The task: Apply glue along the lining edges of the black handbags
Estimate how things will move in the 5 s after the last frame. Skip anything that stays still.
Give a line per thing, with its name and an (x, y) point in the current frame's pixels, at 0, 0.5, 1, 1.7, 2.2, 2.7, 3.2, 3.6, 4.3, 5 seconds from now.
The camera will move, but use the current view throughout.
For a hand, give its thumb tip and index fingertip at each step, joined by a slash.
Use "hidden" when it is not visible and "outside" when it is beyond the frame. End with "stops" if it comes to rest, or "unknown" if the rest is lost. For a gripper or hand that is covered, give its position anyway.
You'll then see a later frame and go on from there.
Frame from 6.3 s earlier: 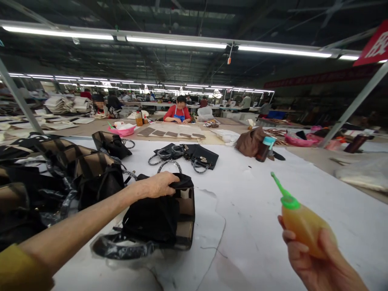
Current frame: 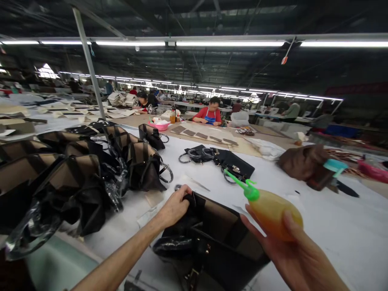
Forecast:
glue bottle with green nozzle: (273, 214) (269, 214) (271, 215) (294, 224) (333, 249) (322, 254) (303, 247) (300, 250) (296, 253) (291, 255)
black handbag with tan lining: (215, 242) (218, 243) (218, 243) (224, 236) (198, 243) (182, 254) (177, 257) (177, 257) (178, 260) hidden
left hand: (185, 205)/(191, 198) (204, 207)/(192, 194) (195, 203)/(195, 207) (206, 185)/(210, 185) (224, 188)/(217, 193) (220, 212)/(217, 214) (218, 214)/(216, 216) (218, 214)/(214, 216) (220, 218)/(214, 215) unknown
right hand: (283, 203)/(270, 194) (282, 207)/(269, 197) (284, 209)/(274, 197) (313, 215)/(294, 205) (342, 250)/(324, 226) (322, 255)/(330, 235) (306, 250)/(314, 229) (304, 256)/(310, 235) (303, 259)/(306, 238) (294, 258)/(297, 240)

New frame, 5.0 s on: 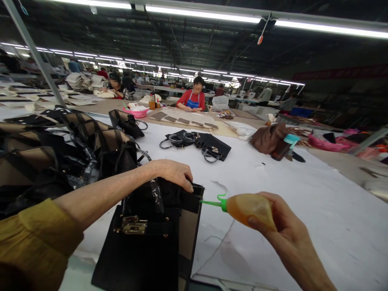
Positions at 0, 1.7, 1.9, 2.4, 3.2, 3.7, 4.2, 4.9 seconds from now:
glue bottle with green nozzle: (248, 209) (237, 259) (237, 259) (244, 232) (227, 211) (226, 215) stops
black handbag with tan lining: hidden (160, 232) (162, 230) (175, 193) (170, 202) (169, 205) (167, 216) (166, 218)
right hand: (249, 211)/(254, 197) (238, 265)/(240, 244) (237, 266)/(240, 246) (246, 231)/(249, 222) (226, 213)/(232, 204) (225, 216)/(229, 206) (225, 213)/(228, 208) (226, 212)/(229, 210)

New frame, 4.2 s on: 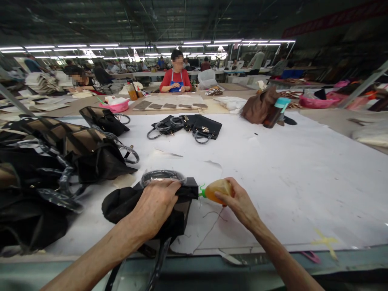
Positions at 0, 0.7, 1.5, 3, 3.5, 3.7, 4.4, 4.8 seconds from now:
glue bottle with green nozzle: (219, 192) (219, 192) (219, 191) (219, 192) (220, 196) (220, 198) (228, 206) (233, 213)
right hand: (217, 191)/(221, 186) (217, 190)/(221, 187) (217, 189)/(219, 186) (217, 190)/(223, 189) (217, 195)/(223, 193) (218, 197)/(224, 195) (226, 203)/(231, 201) (232, 208)/(233, 207)

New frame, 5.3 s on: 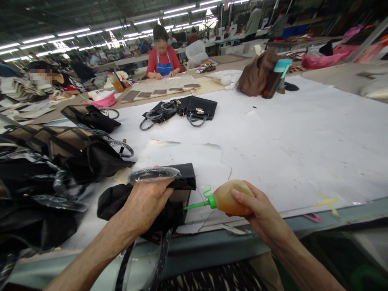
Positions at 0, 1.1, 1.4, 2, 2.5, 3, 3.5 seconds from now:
glue bottle with green nozzle: (232, 198) (230, 203) (225, 197) (222, 191) (235, 206) (236, 211) (229, 216)
right hand: (232, 190)/(228, 188) (229, 201)/(233, 195) (221, 198)/(228, 190) (216, 191)/(224, 183) (233, 201)/(234, 198) (236, 202)/(234, 202) (226, 203)/(220, 203)

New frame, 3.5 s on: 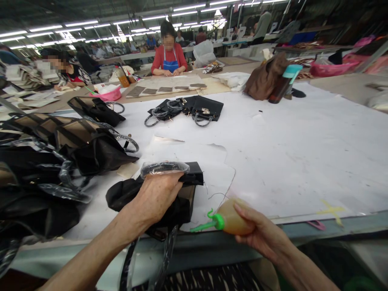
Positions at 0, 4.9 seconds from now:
black handbag with tan lining: (156, 200) (106, 119)
left hand: (178, 179)/(182, 178) (131, 190)/(137, 192)

